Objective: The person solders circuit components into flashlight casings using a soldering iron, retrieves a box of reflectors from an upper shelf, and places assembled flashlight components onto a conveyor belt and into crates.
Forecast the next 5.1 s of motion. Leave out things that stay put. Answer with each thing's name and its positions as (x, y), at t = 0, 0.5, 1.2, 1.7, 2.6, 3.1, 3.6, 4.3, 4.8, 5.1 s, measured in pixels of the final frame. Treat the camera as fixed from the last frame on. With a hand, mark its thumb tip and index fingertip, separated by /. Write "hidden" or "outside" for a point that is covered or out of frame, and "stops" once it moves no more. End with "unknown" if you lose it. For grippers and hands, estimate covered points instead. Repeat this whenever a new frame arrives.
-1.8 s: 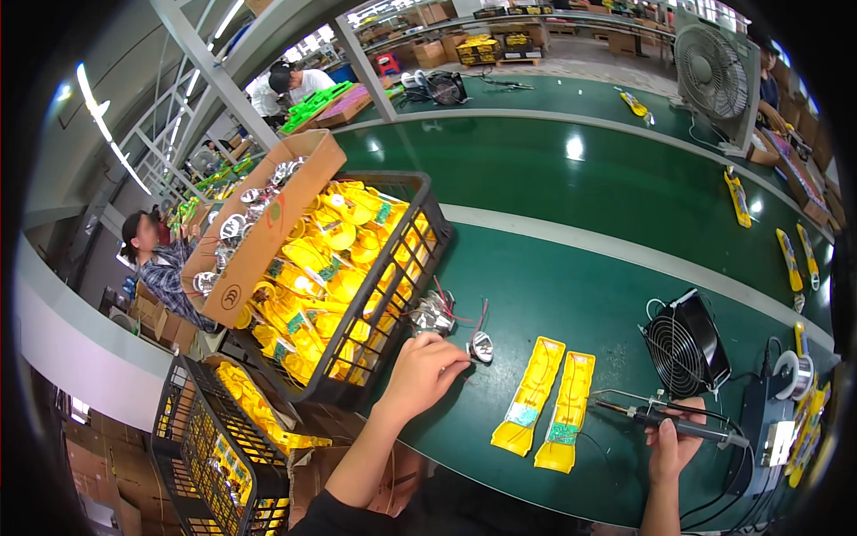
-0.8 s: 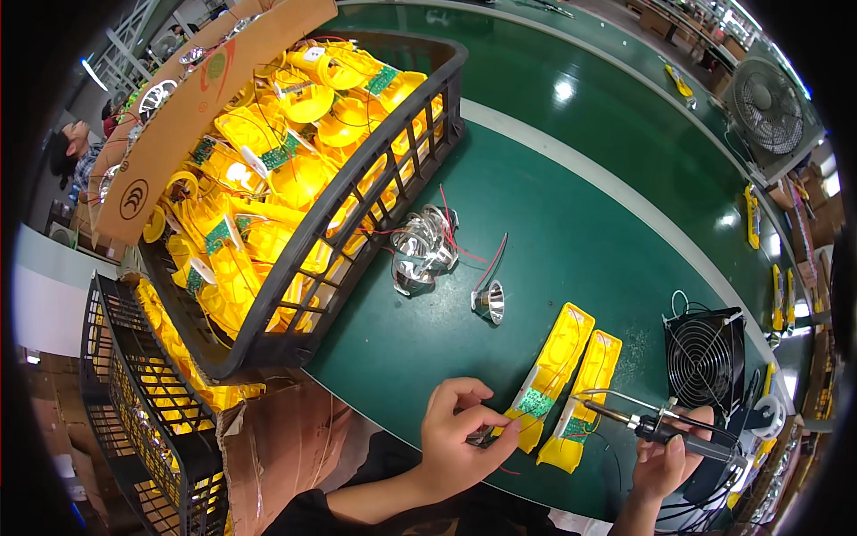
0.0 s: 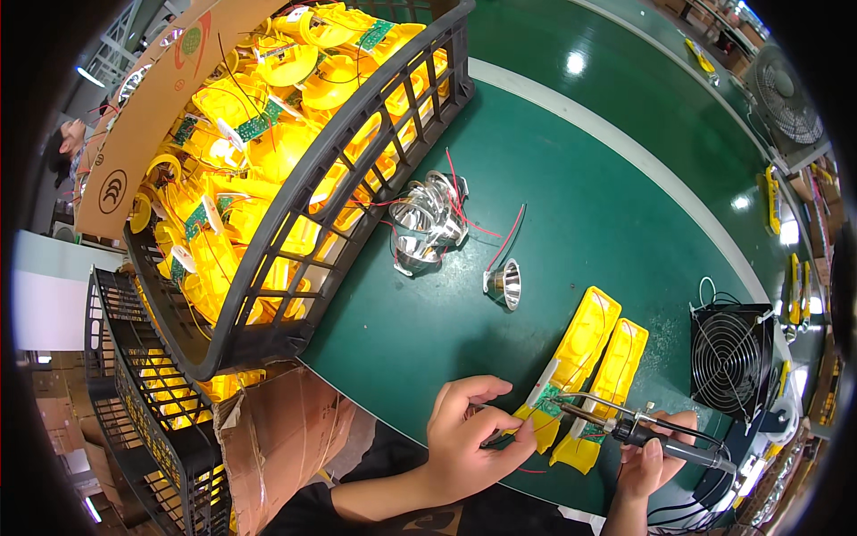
soldering iron with solder feeder: (648, 437) (646, 439) (666, 437) (679, 440) (656, 446) (658, 446) (667, 442) (654, 447) stops
right hand: (653, 439)/(661, 425) (653, 442)/(659, 423) (688, 440)/(687, 426) (695, 440)/(695, 426) (662, 451)/(670, 433) (664, 452)/(673, 432) (678, 446)/(683, 428) (663, 452)/(671, 434) (657, 451)/(665, 433) (657, 450)/(665, 432)

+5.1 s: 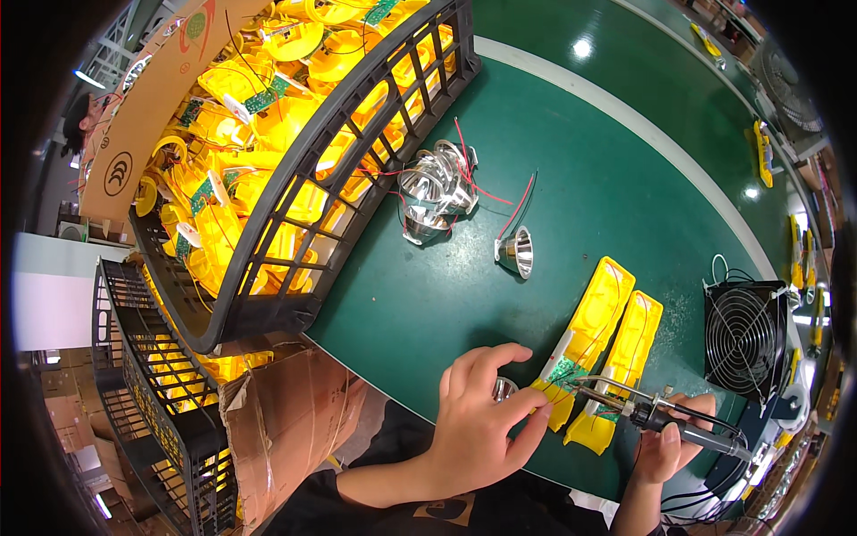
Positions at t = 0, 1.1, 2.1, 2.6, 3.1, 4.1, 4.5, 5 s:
right hand: (671, 426)/(678, 409) (696, 429)/(698, 410) (675, 432)/(685, 412) (665, 430)/(677, 410) (664, 430)/(676, 411) unknown

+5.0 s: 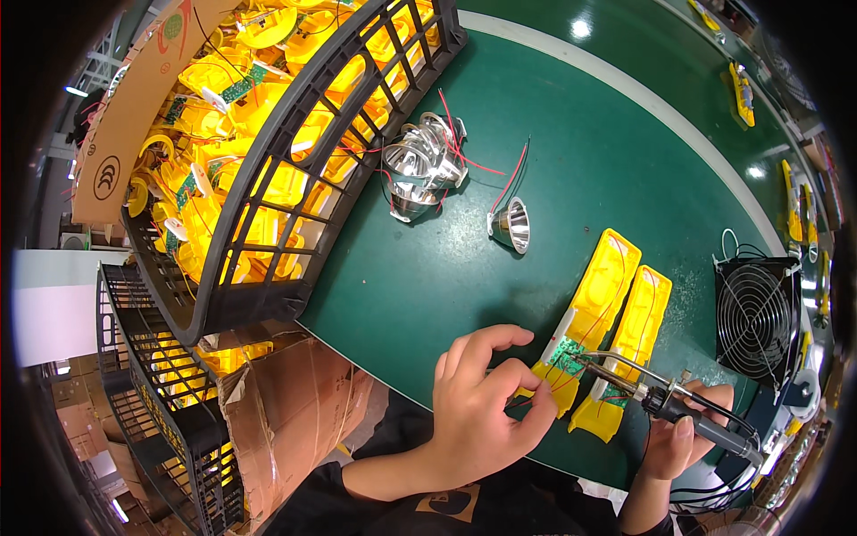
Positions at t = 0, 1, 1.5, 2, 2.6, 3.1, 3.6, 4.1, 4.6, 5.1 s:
soldering iron with solder feeder: (674, 409) (702, 408) (720, 397) (715, 381) (709, 365) (700, 385) (704, 391) (732, 409) stops
yellow flashlight casing with circuit board: (589, 318) (581, 336) (520, 329) (168, 413) (147, 343) hidden hidden hidden hidden hidden
left hand: (534, 387)/(528, 388) (525, 391)/(517, 380) (484, 381)/(461, 335) (221, 466)/(185, 424) (156, 365)/(141, 353) (157, 351)/(144, 332) (151, 431)/(129, 409) (572, 389)/(554, 379) (586, 403)/(592, 388) (610, 425)/(623, 412)
right hand: (687, 420)/(696, 396) (714, 418)/(719, 394) (732, 400)/(735, 380) (739, 371)/(736, 362) (721, 358)/(725, 352) (700, 375)/(710, 368) (707, 387)/(718, 378) (735, 404)/(743, 392) (741, 410)/(745, 391) (745, 410)/(747, 392)

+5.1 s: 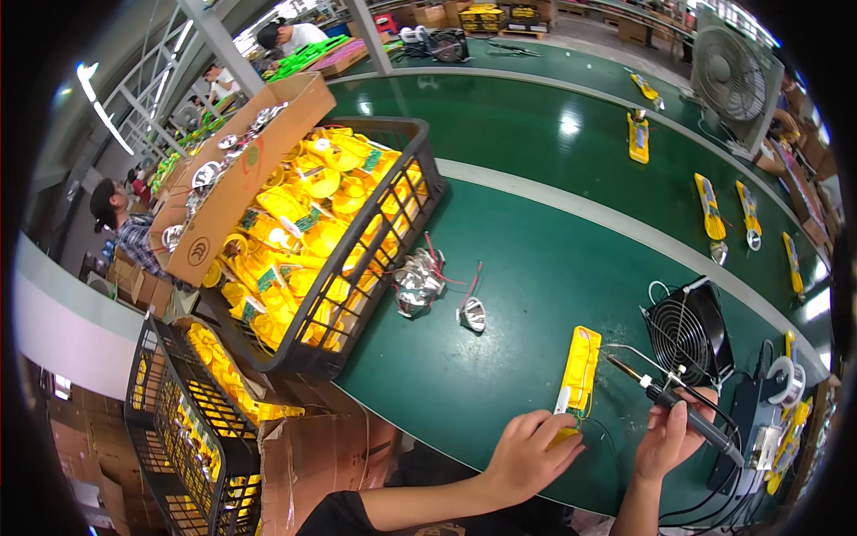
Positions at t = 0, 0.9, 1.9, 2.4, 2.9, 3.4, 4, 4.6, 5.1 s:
soldering iron with solder feeder: (678, 407) (680, 402) (651, 407) (601, 415) (586, 421) (586, 421) (586, 421) (585, 422) (597, 420)
yellow flashlight casing with circuit board: (577, 382) (503, 395) stops
silver reflector with wires: (471, 315) hidden (433, 431) (434, 440) stops
left hand: (573, 451)/(579, 436) (483, 288)/(473, 286) (461, 421)/(453, 418) (463, 434)/(456, 433) stops
right hand: (683, 402)/(687, 391) (688, 397)/(691, 386) (662, 405)/(670, 395) (603, 407)/(615, 399) (586, 418)/(600, 406) (584, 417)/(599, 405) (584, 418)/(600, 406) (582, 417)/(601, 408) (598, 416)/(612, 404)

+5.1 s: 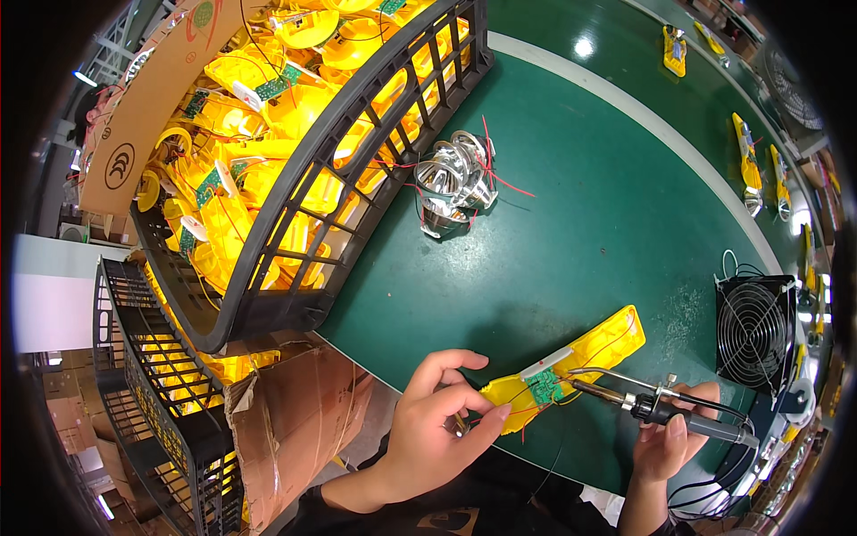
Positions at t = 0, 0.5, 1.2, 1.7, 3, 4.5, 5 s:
soldering iron with solder feeder: (668, 415) (679, 412) (679, 419) (661, 424) (655, 427) hidden hidden
yellow flashlight casing with circuit board: (568, 368) (568, 368) (568, 368) (568, 368) (568, 368) (468, 409) (104, 358)
left hand: (498, 411)/(489, 413) (503, 414)/(498, 399) (506, 411)/(509, 404) (507, 413)/(508, 405) (502, 415)/(502, 408) (434, 455)/(422, 415) (121, 385)/(108, 377)
right hand: (678, 416)/(683, 395) (689, 413)/(692, 392) (686, 421)/(692, 401) (668, 427)/(677, 403) (661, 428)/(672, 408) (733, 402)/(730, 390) unknown

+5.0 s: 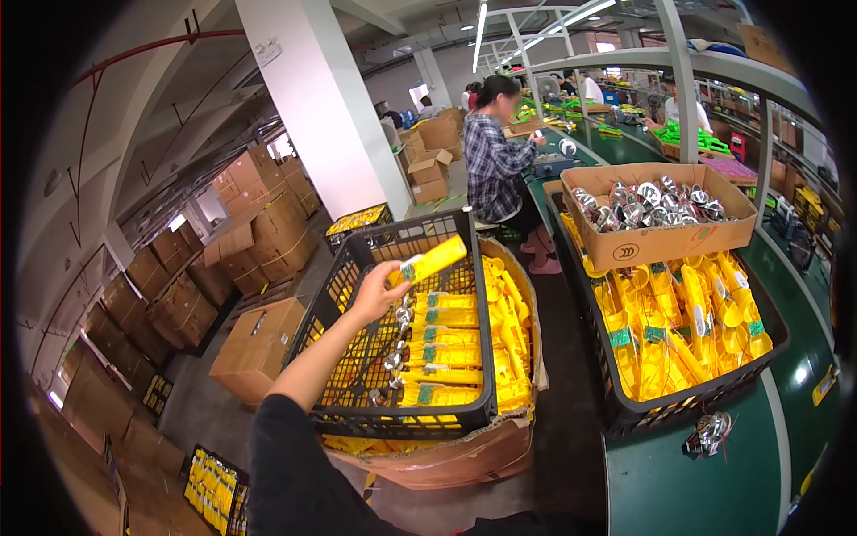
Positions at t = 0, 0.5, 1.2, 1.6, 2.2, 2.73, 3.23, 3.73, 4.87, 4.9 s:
yellow flashlight casing with circuit board: (428, 263) (449, 290) hidden hidden hidden hidden hidden hidden hidden hidden
yellow flashlight casing with circuit board: hidden hidden hidden (687, 302) (700, 520) outside stops
yellow flashlight casing with circuit board: hidden hidden hidden hidden (661, 495) (694, 499) stops
silver reflector with wires: hidden hidden hidden hidden hidden hidden (722, 425) outside hidden hidden
left hand: (407, 284)/(402, 267) (431, 300)/(433, 282) (718, 281)/(686, 287) (697, 285)/(696, 277) (664, 517)/(681, 482) (709, 468)/(716, 444) (720, 410)/(723, 409) outside outside outside

